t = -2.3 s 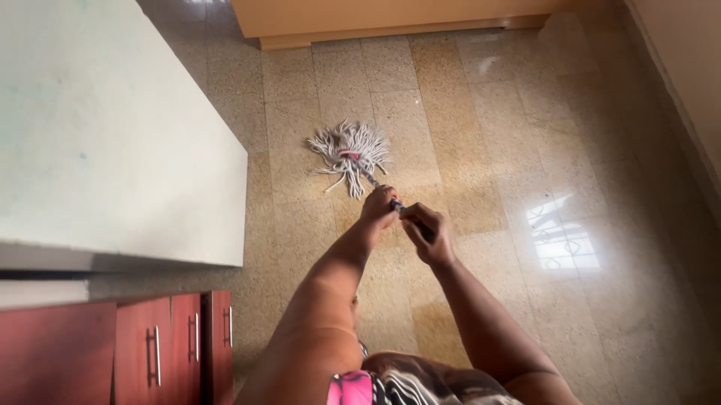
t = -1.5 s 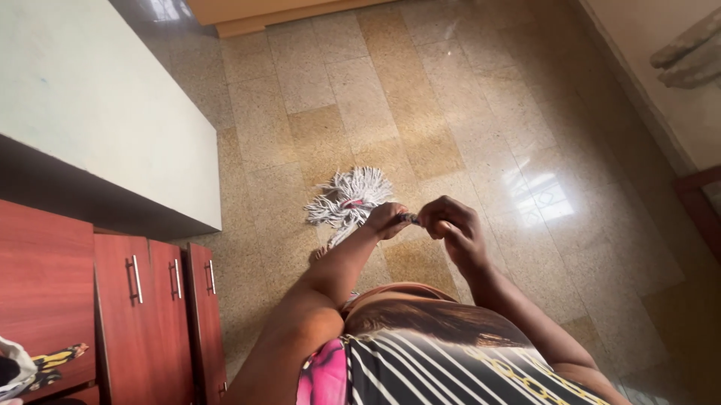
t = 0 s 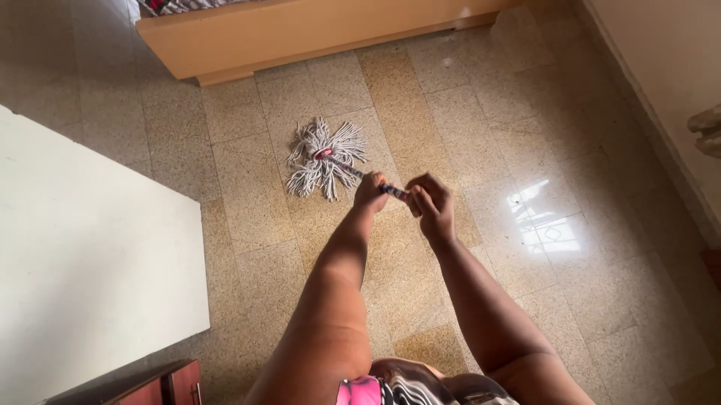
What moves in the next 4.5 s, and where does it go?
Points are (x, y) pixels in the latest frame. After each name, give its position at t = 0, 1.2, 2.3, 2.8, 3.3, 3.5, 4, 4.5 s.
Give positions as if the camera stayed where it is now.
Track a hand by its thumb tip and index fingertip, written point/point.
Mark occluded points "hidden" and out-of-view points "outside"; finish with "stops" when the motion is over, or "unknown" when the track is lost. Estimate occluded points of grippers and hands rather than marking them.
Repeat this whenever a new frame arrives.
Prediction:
string mop with patterned handle: (331, 160) (400, 352) (366, 138) (377, 230) (442, 367) (453, 363) (450, 274) (437, 169)
left hand: (396, 184)/(387, 190) (451, 369)/(437, 366) (416, 166)/(406, 174) (438, 278)/(423, 271) (494, 386)/(482, 382) (490, 384)/(484, 380) (472, 300)/(466, 286) (460, 216)/(456, 211)
right hand: (415, 186)/(408, 192) outside (431, 148)/(423, 157) (469, 304)/(453, 312) outside outside (507, 358)/(496, 357) (486, 222)/(477, 227)

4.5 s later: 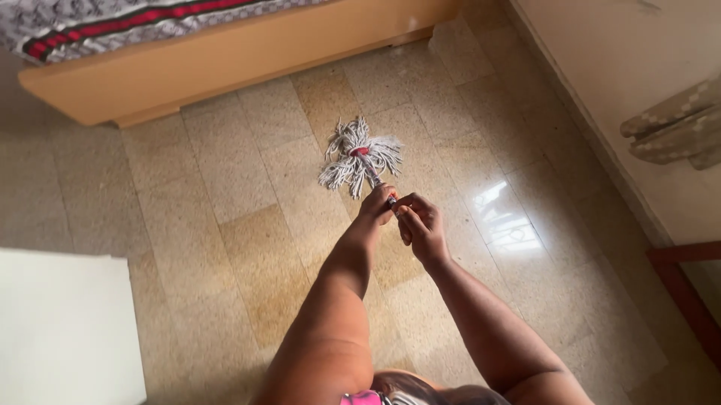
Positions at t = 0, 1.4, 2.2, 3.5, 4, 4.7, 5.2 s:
string mop with patterned handle: (363, 158) (436, 357) (430, 222) (424, 168) (460, 271) (465, 225) (456, 110)
left hand: (400, 204)/(395, 199) (474, 372)/(471, 362) (454, 265)/(454, 259) (460, 238)/(455, 228) (503, 313)/(499, 308) (482, 276)/(482, 269) (473, 168)/(472, 167)
right hand: (402, 205)/(396, 211) outside (500, 299)/(488, 296) (501, 240)/(488, 249) (578, 370)/(559, 368) (529, 307)/(517, 306) (508, 153)/(497, 160)

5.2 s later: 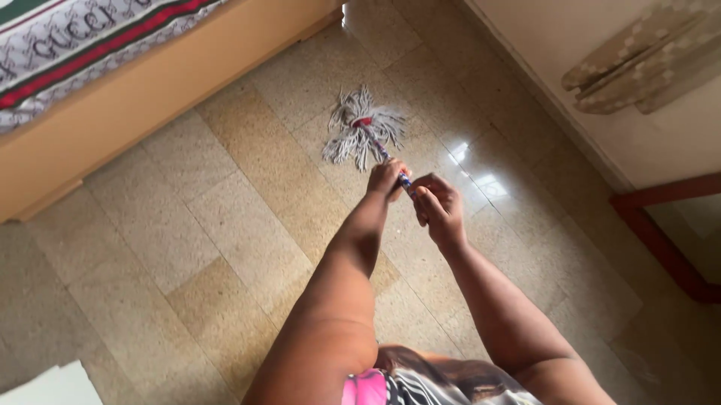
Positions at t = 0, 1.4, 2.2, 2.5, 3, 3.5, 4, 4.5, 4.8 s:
string mop with patterned handle: (365, 128) (419, 278) (397, 147) (389, 88) (383, 41) (384, 161) (389, 268) (353, 224) (297, 157)
left hand: (407, 174)/(406, 173) (469, 316)/(465, 295) (425, 208)/(428, 204) (426, 148)/(425, 134) (420, 93)/(423, 105) (446, 210)/(437, 198) (449, 262)/(445, 263) (408, 234)/(408, 238) (367, 187)/(365, 180)
right hand: (420, 187)/(412, 192) (500, 366)/(487, 361) (436, 229)/(432, 230) (431, 126)/(426, 136) (417, 87)/(414, 95) (472, 205)/(465, 215) (490, 332)/(482, 327) (429, 280)/(428, 278) (372, 201)/(372, 201)

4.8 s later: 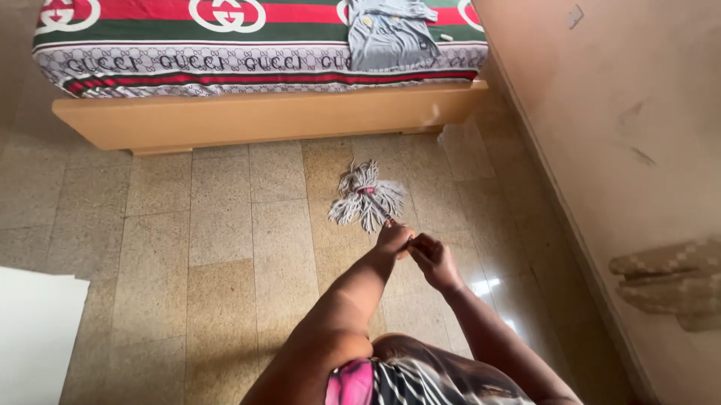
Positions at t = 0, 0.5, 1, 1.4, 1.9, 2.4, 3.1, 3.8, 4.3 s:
string mop with patterned handle: (370, 196) (366, 138) (358, 160) (370, 250) (366, 306) (357, 277) (317, 139) (326, 212) (331, 291)
left hand: (407, 249)/(408, 243) (405, 194)/(403, 193) (408, 214)/(402, 209) (431, 283)/(423, 279) (431, 326)/(419, 322) (407, 301)/(404, 300) (368, 174)/(364, 168) (379, 261)/(373, 255) (411, 311)/(394, 308)
right hand: (410, 249)/(409, 249) (398, 171)/(398, 174) (407, 191)/(407, 198) (447, 283)/(444, 289) (441, 349)/(437, 352) (418, 327)/(414, 329) (366, 141)/(362, 144) (374, 263)/(375, 268) (410, 322)/(408, 325)

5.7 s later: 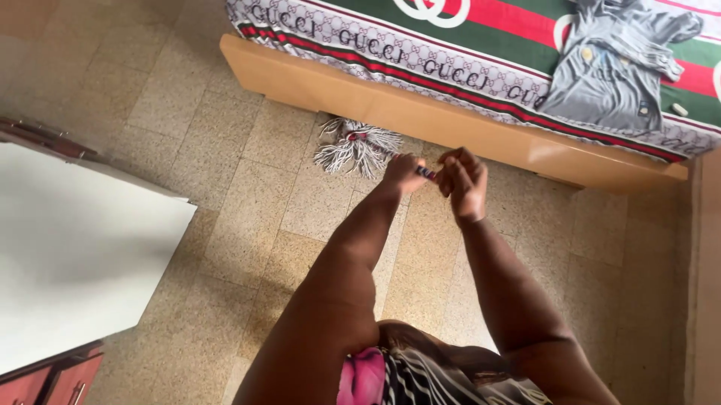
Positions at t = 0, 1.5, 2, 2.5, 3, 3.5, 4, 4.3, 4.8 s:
string mop with patterned handle: (360, 141) (323, 331) (300, 224) (258, 110) (257, 139) (290, 275) (308, 315) (287, 272) (230, 179)
left hand: (430, 174)/(418, 176) (405, 352)/(400, 348) (377, 257)/(375, 254) (334, 167)/(331, 159) (353, 176)/(339, 175) (398, 286)/(384, 279) (401, 320)/(394, 320) (381, 284)/(381, 283) (323, 207)/(318, 209)
right hand: (450, 157)/(440, 163) outside (378, 298)/(375, 300) (318, 166)/(318, 169) (332, 173)/(329, 179) (392, 332)/(390, 338) (412, 398)/(405, 395) (392, 340)/(388, 343) (305, 228)/(305, 232)

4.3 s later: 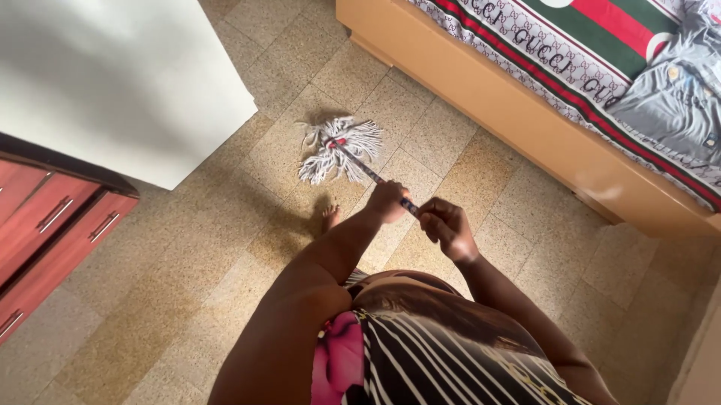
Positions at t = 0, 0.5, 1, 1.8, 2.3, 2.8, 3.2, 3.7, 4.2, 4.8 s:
string mop with patterned handle: (340, 149) (310, 64) outside (317, 145) (323, 180) (303, 119) (281, 57) outside (271, 33) (309, 162)
left hand: (407, 203)/(406, 205) (372, 130)/(366, 131) (337, 56)/(335, 51) (405, 193)/(394, 189) (398, 208)/(389, 207) (373, 163)/(370, 164) (351, 110)/(349, 110) (323, 50)/(323, 48) (351, 92)/(338, 93) (401, 198)/(389, 196)
right hand: (425, 216)/(420, 220) (371, 114)/(368, 120) (329, 23)/(329, 30) (415, 172)/(411, 178) (407, 205)/(400, 211) (380, 159)/(377, 163) (347, 86)/(345, 91) (315, 15)/(315, 22) (338, 61)/(338, 68) (409, 179)/(402, 185)

